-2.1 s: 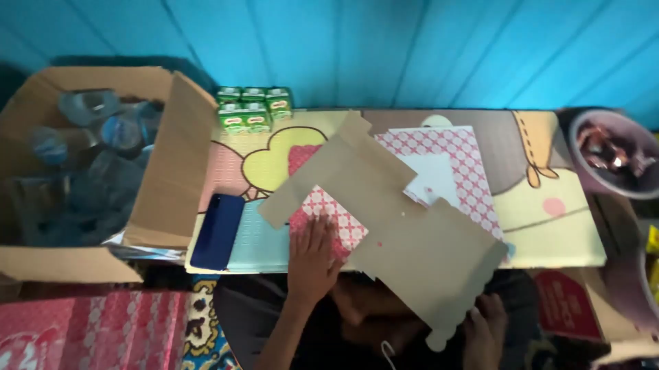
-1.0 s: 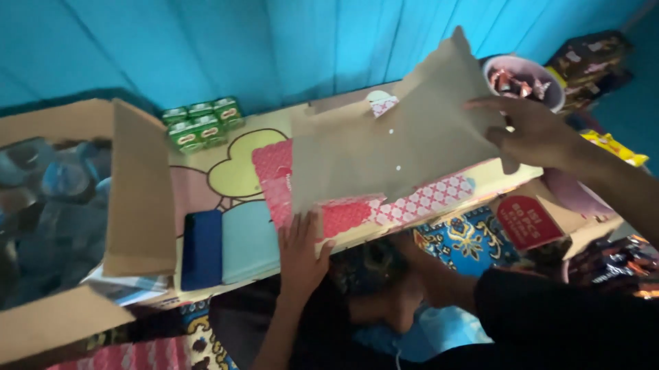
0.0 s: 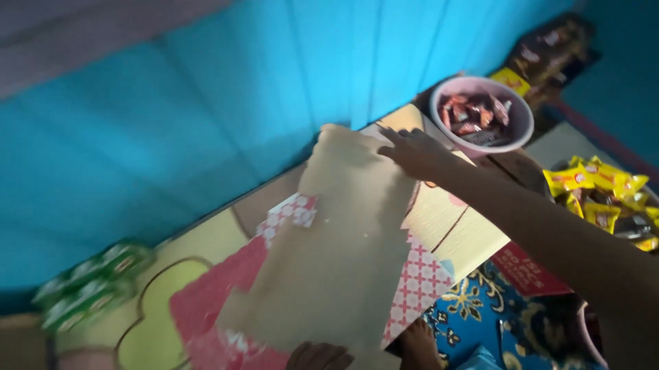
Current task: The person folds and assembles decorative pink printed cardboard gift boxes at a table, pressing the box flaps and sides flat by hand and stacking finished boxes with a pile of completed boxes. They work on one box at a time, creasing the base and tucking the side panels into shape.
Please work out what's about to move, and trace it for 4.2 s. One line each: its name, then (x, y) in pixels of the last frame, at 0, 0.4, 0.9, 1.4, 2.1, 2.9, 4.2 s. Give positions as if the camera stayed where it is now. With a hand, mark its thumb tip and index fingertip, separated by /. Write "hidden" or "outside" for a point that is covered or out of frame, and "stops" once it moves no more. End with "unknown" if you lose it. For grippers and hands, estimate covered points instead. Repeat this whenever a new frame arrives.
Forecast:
flat cardboard gift box blank with pink floral print: (335, 247) (341, 250) (353, 251) (352, 253) (353, 250) stops
left hand: (343, 369)/(348, 356) (372, 303)/(382, 267) (382, 304)/(398, 267) (391, 300)/(403, 264) (394, 297)/(405, 261) (389, 312)/(395, 281) (393, 318)/(398, 277)
right hand: (397, 155)/(382, 150) (436, 297)/(417, 264) (410, 350)/(385, 295) (436, 364)/(421, 322) outside/(410, 330) (399, 367)/(372, 317) outside/(376, 329)

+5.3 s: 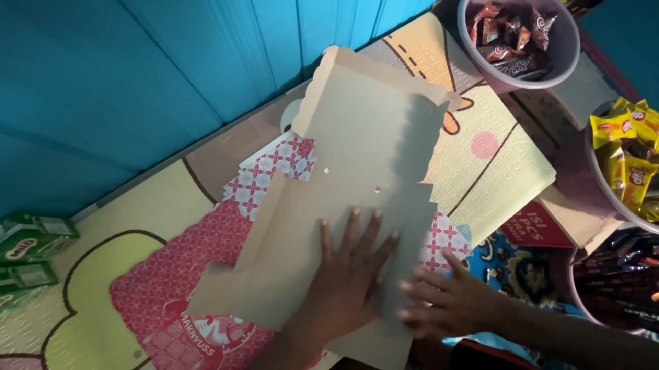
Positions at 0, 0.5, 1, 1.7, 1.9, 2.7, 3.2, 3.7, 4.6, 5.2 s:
left hand: (381, 285)/(393, 237) (373, 286)/(390, 239) (358, 309)/(382, 260) (361, 309)/(388, 251) (372, 304)/(390, 242) (373, 308)/(396, 249) (368, 308)/(394, 247) (368, 309)/(397, 247) (361, 284)/(359, 226) (363, 245)/(356, 239)
right hand: (417, 333)/(403, 308) (429, 335)/(417, 311) (396, 333)/(374, 303) (398, 335)/(373, 302) (433, 341)/(419, 309) (428, 339)/(419, 309) (425, 336)/(422, 310) (401, 337)/(379, 303) (379, 343)/(354, 271) (401, 271)/(392, 254)

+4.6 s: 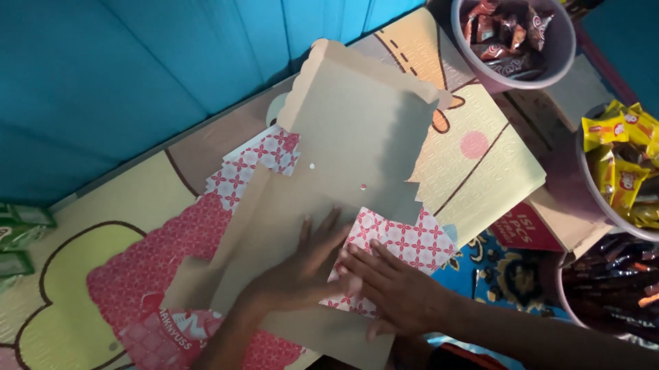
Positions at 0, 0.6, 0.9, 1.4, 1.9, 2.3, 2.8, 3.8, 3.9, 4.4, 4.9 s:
left hand: (348, 284)/(349, 227) (351, 246)/(344, 240) (349, 243)/(343, 239) (347, 242)/(343, 238) (345, 243)/(339, 236) (342, 241)/(338, 235) (342, 240)/(338, 236) (343, 240)/(338, 236) (343, 240)/(339, 236) (354, 244)/(347, 234) (388, 208)/(370, 206)
right hand: (365, 344)/(343, 271) (390, 272)/(382, 255) (390, 264)/(381, 249) (390, 280)/(383, 270) (385, 282)/(379, 272) (383, 291)/(382, 284) (379, 298)/(378, 294) (377, 338)/(361, 320) (373, 335)/(364, 326) (409, 261)/(408, 235) (402, 249)/(390, 215)

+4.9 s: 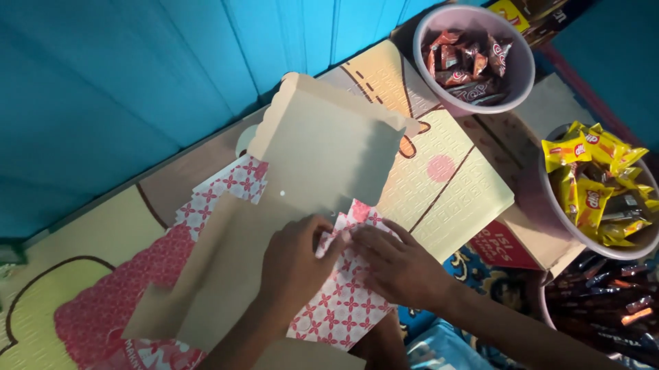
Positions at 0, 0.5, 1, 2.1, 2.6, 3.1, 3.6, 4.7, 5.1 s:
flat cardboard gift box blank with pink floral print: (295, 231) (287, 232) (296, 241) (305, 226) (308, 217) (305, 217) (295, 214) (300, 206) (300, 203)
left hand: (344, 239)/(328, 236) (335, 248)/(328, 251) (331, 278)/(323, 283) (355, 246)/(346, 260) (352, 242)/(343, 249) (348, 238)/(341, 249) (339, 236)/(332, 248) (333, 244)/(324, 225) (330, 237)/(321, 223)
right hand: (363, 278)/(351, 244) (378, 235)/(380, 241) (383, 233)/(381, 247) (375, 218)/(389, 254) (372, 228)/(388, 261) (363, 236)/(374, 261) (359, 246)/(376, 270) (359, 244)/(374, 267) (355, 250)/(370, 274)

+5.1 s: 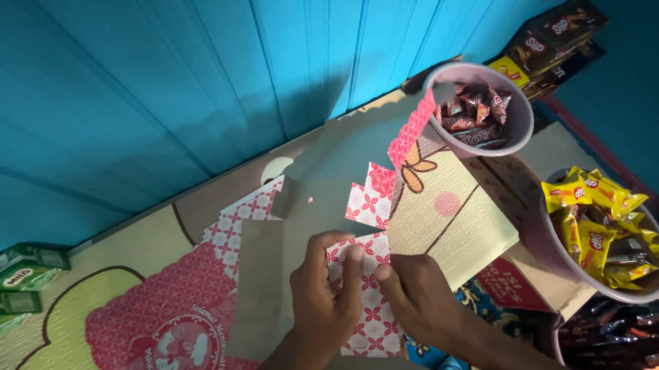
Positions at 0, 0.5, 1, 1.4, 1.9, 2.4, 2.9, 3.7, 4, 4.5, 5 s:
flat cardboard gift box blank with pink floral print: (329, 224) (330, 223) (332, 218) (330, 211) (337, 208) (332, 207) (330, 207) (333, 207) (331, 211) (336, 222) (321, 228)
left hand: (358, 254)/(350, 241) (358, 254)/(349, 239) (359, 268)/(337, 229) (360, 265)/(328, 217) (363, 265)/(331, 217) (368, 266)/(326, 215) (370, 268)/(334, 217) (366, 278)/(333, 222) (356, 282)/(338, 231) (356, 296)/(343, 243) (319, 336)/(294, 266)
right hand: (378, 270)/(391, 295) (383, 268)/(397, 297) (383, 270)/(391, 294) (386, 267)/(399, 293) (385, 267)/(398, 294) (380, 270)/(391, 295) (380, 269)/(394, 294) (369, 287)/(391, 300) (366, 314)/(359, 307) (357, 340)/(394, 360) (338, 345)/(345, 353)

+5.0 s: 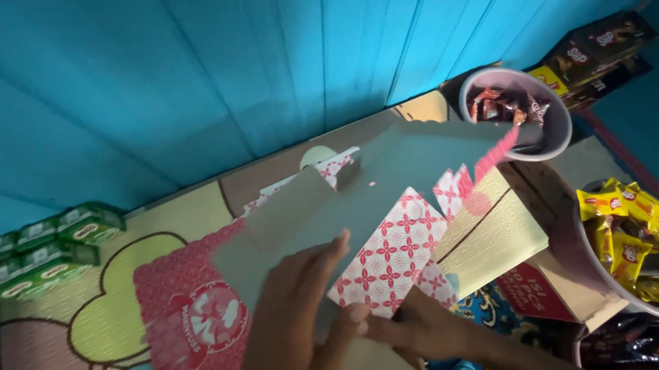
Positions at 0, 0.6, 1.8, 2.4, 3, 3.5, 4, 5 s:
flat cardboard gift box blank with pink floral print: (360, 216) (331, 235) (325, 255) (336, 249) (342, 234) (349, 244) (331, 235) (322, 256)
left hand: (361, 311)/(344, 243) outside/(285, 350) outside/(273, 365) outside/(277, 357) outside/(292, 348) (316, 325)/(312, 313) (296, 354)/(296, 333) outside/(270, 347)
right hand: (367, 328)/(372, 337) (338, 361)/(334, 351) outside/(346, 333) (367, 369)/(325, 344) (349, 362)/(323, 327) (317, 316)/(308, 306) (320, 315)/(317, 310) outside/(319, 359)

